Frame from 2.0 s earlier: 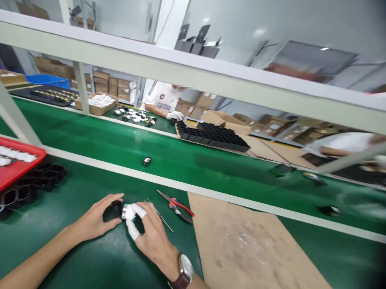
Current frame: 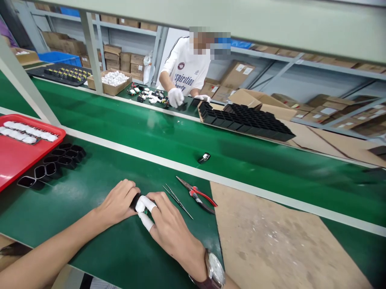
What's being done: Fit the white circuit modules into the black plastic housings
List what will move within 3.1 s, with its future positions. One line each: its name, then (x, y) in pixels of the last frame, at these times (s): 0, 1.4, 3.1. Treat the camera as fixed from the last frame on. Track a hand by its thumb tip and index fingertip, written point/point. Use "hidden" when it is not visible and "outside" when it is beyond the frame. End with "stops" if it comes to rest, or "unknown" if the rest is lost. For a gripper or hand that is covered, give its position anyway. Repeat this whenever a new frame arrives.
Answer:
black plastic housing: (136, 201) (135, 204) (140, 191)
white circuit module: (141, 205) (140, 203) (137, 193)
left hand: (141, 201)/(141, 194) (141, 210)/(142, 203) (139, 191)/(139, 190)
right hand: (154, 214)/(142, 208) (167, 201)/(168, 187) (172, 195)/(168, 188)

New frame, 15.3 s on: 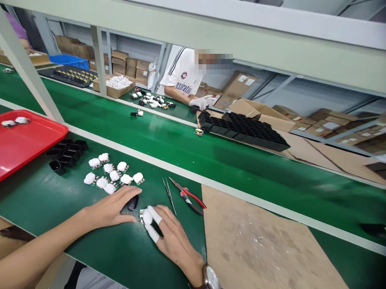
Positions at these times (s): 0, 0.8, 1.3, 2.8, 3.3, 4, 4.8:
white circuit module: (146, 217) (134, 207) (132, 205) (133, 208) (134, 206) (135, 206) (137, 205)
metal tweezers: (169, 197) (169, 197) (169, 197) (155, 197) (152, 209) (153, 208) (165, 199)
left hand: (134, 217)/(142, 191) (132, 212)/(139, 188) (131, 211)/(138, 187) (133, 216)/(137, 212) (132, 214)/(133, 204) (132, 214)/(132, 204) (134, 216)/(140, 203)
right hand: (154, 224)/(146, 209) (148, 217)/(139, 207) (147, 215)/(140, 214) (163, 203)/(157, 195) (165, 218)/(159, 225) (164, 216)/(158, 224) (176, 206)/(167, 199)

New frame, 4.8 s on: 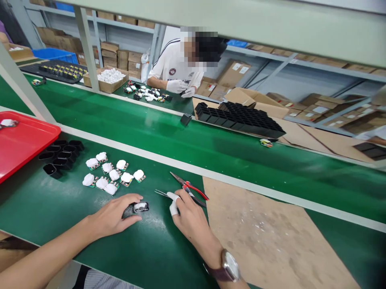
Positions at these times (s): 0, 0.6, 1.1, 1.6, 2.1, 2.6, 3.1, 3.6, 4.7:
black plastic housing: (138, 208) (138, 173) (269, 173) stops
white circuit module: (141, 206) (140, 171) (272, 171) stops
black plastic housing: (51, 170) (51, 170) (51, 170) (41, 170) (99, 194) (132, 202) (136, 206) (137, 207) (134, 212)
white circuit module: (139, 175) (139, 175) (139, 175) (140, 178) (142, 201) (165, 217) (145, 208) (144, 209) (141, 210)
left hand: (138, 216)/(143, 202) (144, 178)/(143, 177) (124, 135)/(120, 126) (58, 174)/(56, 168) (96, 202)/(100, 203) (136, 217)/(145, 185) (135, 211)/(144, 186) (135, 212)/(145, 192) (137, 219)/(143, 193)
right hand: (180, 202)/(170, 196) (175, 201)/(168, 191) (176, 201)/(173, 191) (146, 185)/(139, 180) (147, 205)/(142, 201) (173, 224)/(166, 214) (153, 216)/(148, 199) (151, 218)/(142, 200) (149, 222)/(144, 216)

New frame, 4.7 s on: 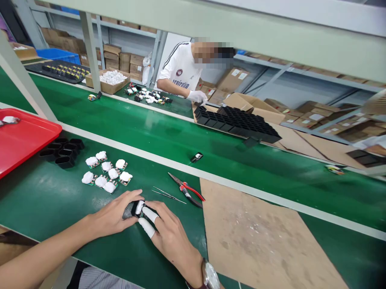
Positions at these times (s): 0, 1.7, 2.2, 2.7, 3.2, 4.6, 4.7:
white circuit module: (139, 208) hidden hidden (162, 214) (153, 217) (138, 207) (138, 207)

